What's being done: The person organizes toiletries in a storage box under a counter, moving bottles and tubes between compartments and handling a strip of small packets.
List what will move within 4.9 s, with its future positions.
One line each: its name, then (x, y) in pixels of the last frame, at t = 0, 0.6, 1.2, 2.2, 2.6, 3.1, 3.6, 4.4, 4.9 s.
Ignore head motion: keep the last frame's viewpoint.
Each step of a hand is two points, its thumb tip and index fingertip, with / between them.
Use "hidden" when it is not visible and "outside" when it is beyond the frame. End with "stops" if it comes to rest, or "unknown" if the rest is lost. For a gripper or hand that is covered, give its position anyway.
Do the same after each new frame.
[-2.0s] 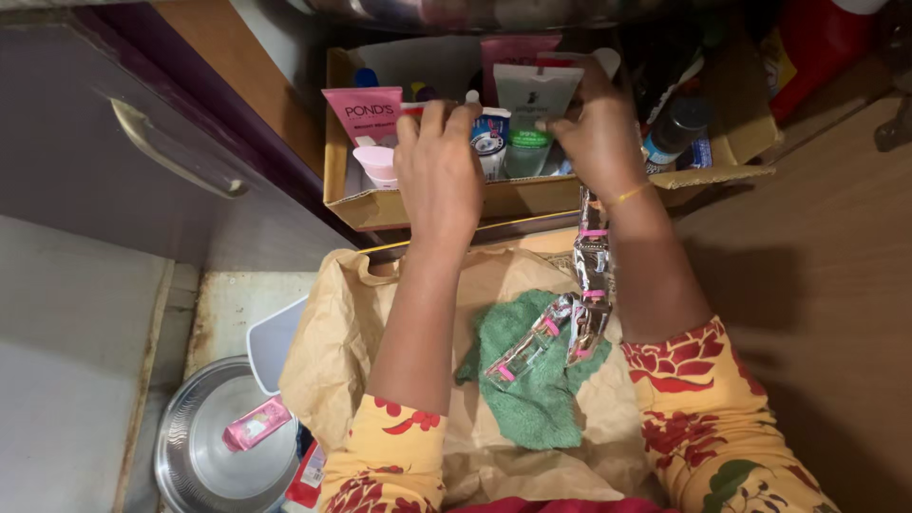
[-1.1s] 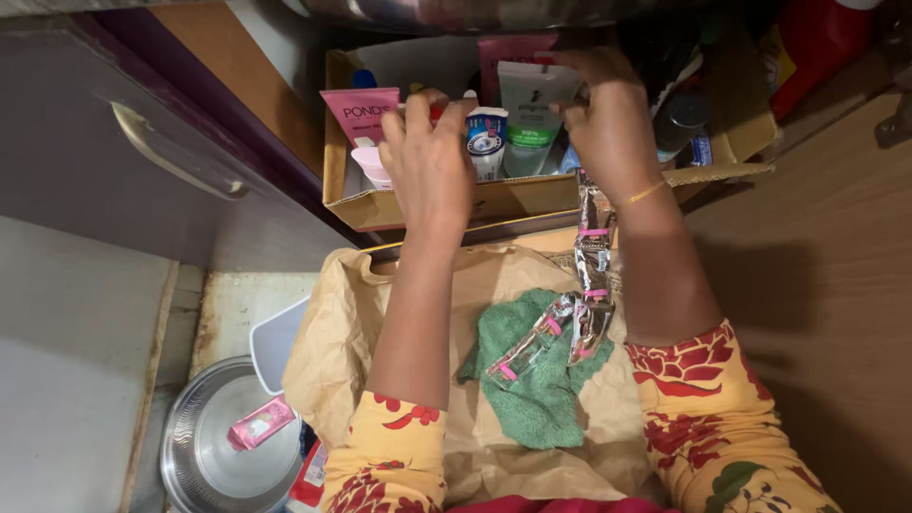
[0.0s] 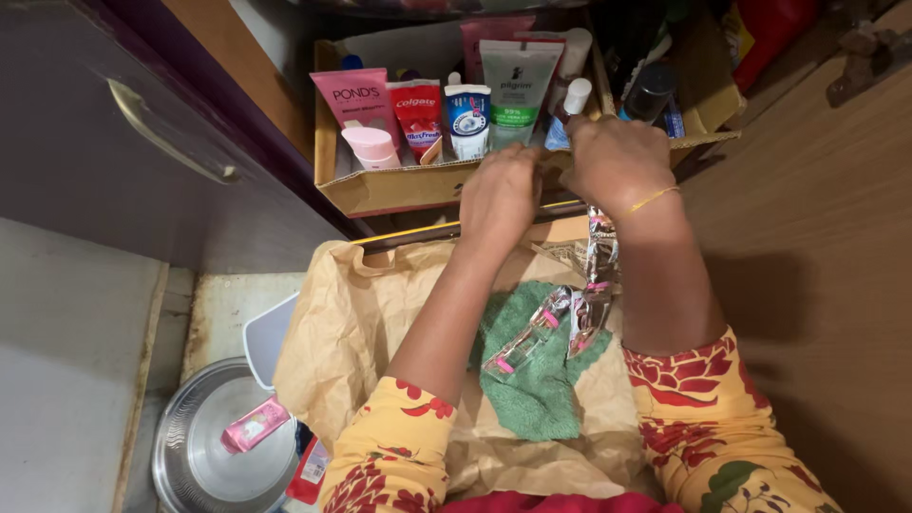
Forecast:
strip of silver and pink sachets: (589, 292) (580, 271) (565, 259) (555, 254) (552, 249) (558, 247) (554, 250) (558, 257) (550, 249)
peach tube with black cap: (432, 152) (432, 152) hidden hidden (446, 144) (473, 152) (470, 159) (459, 226) (458, 200)
left hand: (528, 174)/(536, 153) (517, 153)/(522, 129) (418, 145)/(421, 126) (411, 149)/(415, 151) (422, 115)/(419, 92) (448, 106)/(452, 99) (467, 115)/(460, 86) (484, 148)/(497, 100) (503, 158)/(490, 151)
right hand: (571, 178)/(583, 147) (543, 158)/(561, 144) (519, 162)/(536, 144) (499, 182)/(505, 144) (505, 182)/(494, 155) (511, 183)/(485, 164) (493, 195)/(499, 153) (490, 187)/(477, 148) (506, 155)/(516, 148)

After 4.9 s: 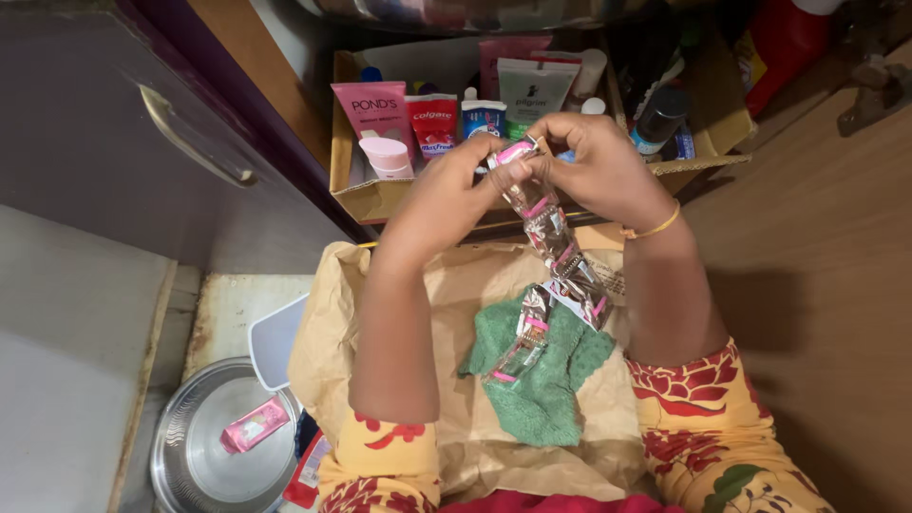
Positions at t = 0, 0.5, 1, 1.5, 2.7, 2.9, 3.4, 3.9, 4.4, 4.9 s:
strip of silver and pink sachets: (561, 259) (543, 254) (547, 257) (540, 243) (506, 265) (507, 265) (511, 265) (506, 261) stops
peach tube with black cap: (469, 208) (469, 183) (493, 176) (505, 141) (491, 198) hidden hidden hidden hidden hidden
left hand: (515, 170)/(502, 162) (474, 139)/(483, 151) (489, 144)/(496, 161) (488, 138)/(485, 160) (497, 150)/(501, 159) (513, 158)/(501, 156) (512, 169)/(496, 148) (534, 191)/(508, 157) (535, 200)/(497, 144) (487, 159)/(492, 150)
right hand: (518, 166)/(528, 160) (499, 198)/(487, 132) (507, 183)/(501, 147) (506, 189)/(506, 156) (527, 206)/(492, 146) (518, 178)/(490, 150) (517, 170)/(503, 147) (518, 154)/(499, 126) (517, 203)/(486, 140) (524, 192)/(496, 134)

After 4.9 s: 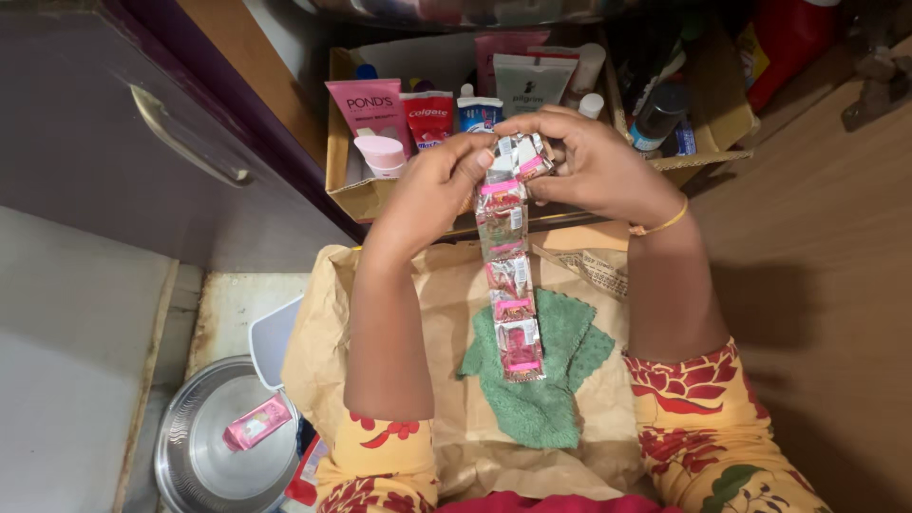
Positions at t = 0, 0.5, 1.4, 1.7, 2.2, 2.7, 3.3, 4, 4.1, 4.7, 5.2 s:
strip of silver and pink sachets: (507, 256) (510, 255) (523, 223) (527, 212) (521, 208) (518, 188) (518, 210) (508, 177) (505, 171) (499, 119) (460, 128)
left hand: (488, 156)/(493, 146) (510, 165)/(496, 139) (531, 143)/(491, 151) (541, 144)/(483, 157) (511, 136)/(480, 149) (537, 211)/(502, 118) (528, 219)/(489, 98) (503, 176)/(484, 131) (498, 172)/(482, 140) (411, 106)/(404, 93) (387, 131)/(392, 100)
right hand: (526, 189)/(497, 130) (524, 190)/(494, 124) (523, 153)/(506, 143) (525, 161)/(495, 141) (518, 181)/(502, 156) (523, 164)/(512, 144) (542, 235)/(497, 171) (520, 228)/(496, 107) (511, 224)/(494, 104) (509, 160)/(517, 56) (491, 147)/(467, 83)

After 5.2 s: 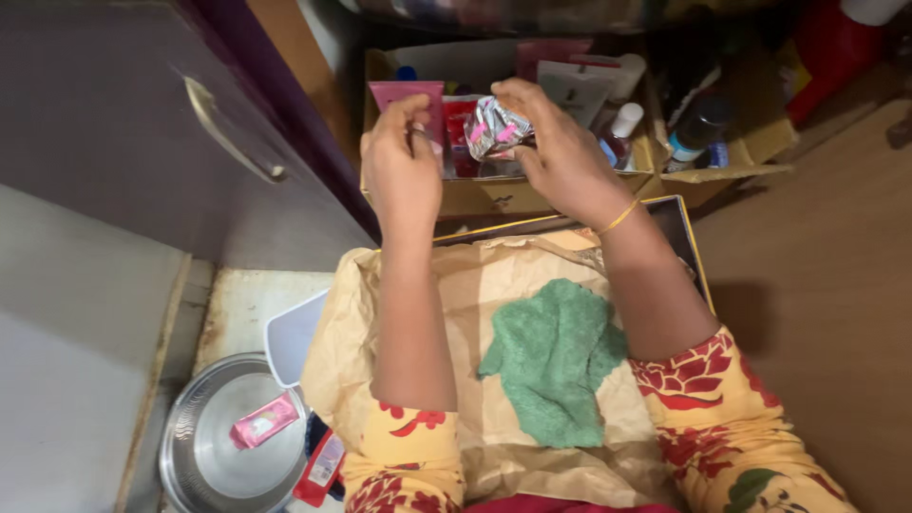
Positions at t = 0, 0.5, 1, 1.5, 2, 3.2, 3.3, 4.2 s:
strip of silver and pink sachets: (496, 130) (475, 150) (461, 152) (467, 164) stops
red Colgate toothpaste tube: (457, 133) (457, 133) (457, 133) (457, 133) (457, 133) (457, 133) (457, 133) (477, 104)
left hand: (415, 130)/(422, 100) (424, 145)/(430, 112) (438, 149)/(438, 120) (435, 150)/(439, 124) (437, 150)/(441, 129) (446, 122)/(459, 89) (467, 119)/(479, 88) (430, 110)/(434, 92)
right hand: (519, 151)/(500, 86) (493, 165)/(465, 114) (498, 159)/(455, 120) (496, 168)/(460, 141) (509, 167)/(466, 140) (573, 104)/(556, 79) (583, 108)/(569, 84) (512, 68)/(516, 60)

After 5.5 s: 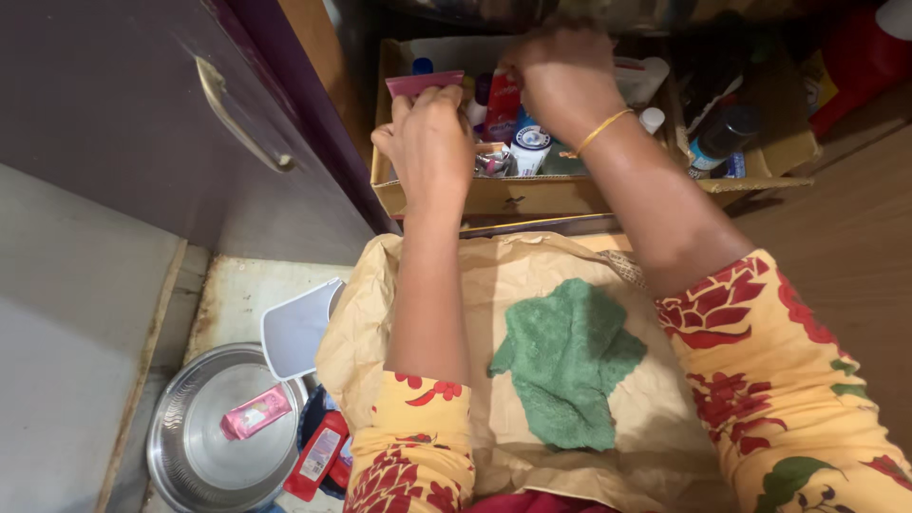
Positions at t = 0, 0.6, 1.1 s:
red Colgate toothpaste tube: (503, 104) (501, 106) (506, 86)
right hand: (522, 78)/(515, 76) (517, 73)/(511, 73) (539, 56)/(520, 51)

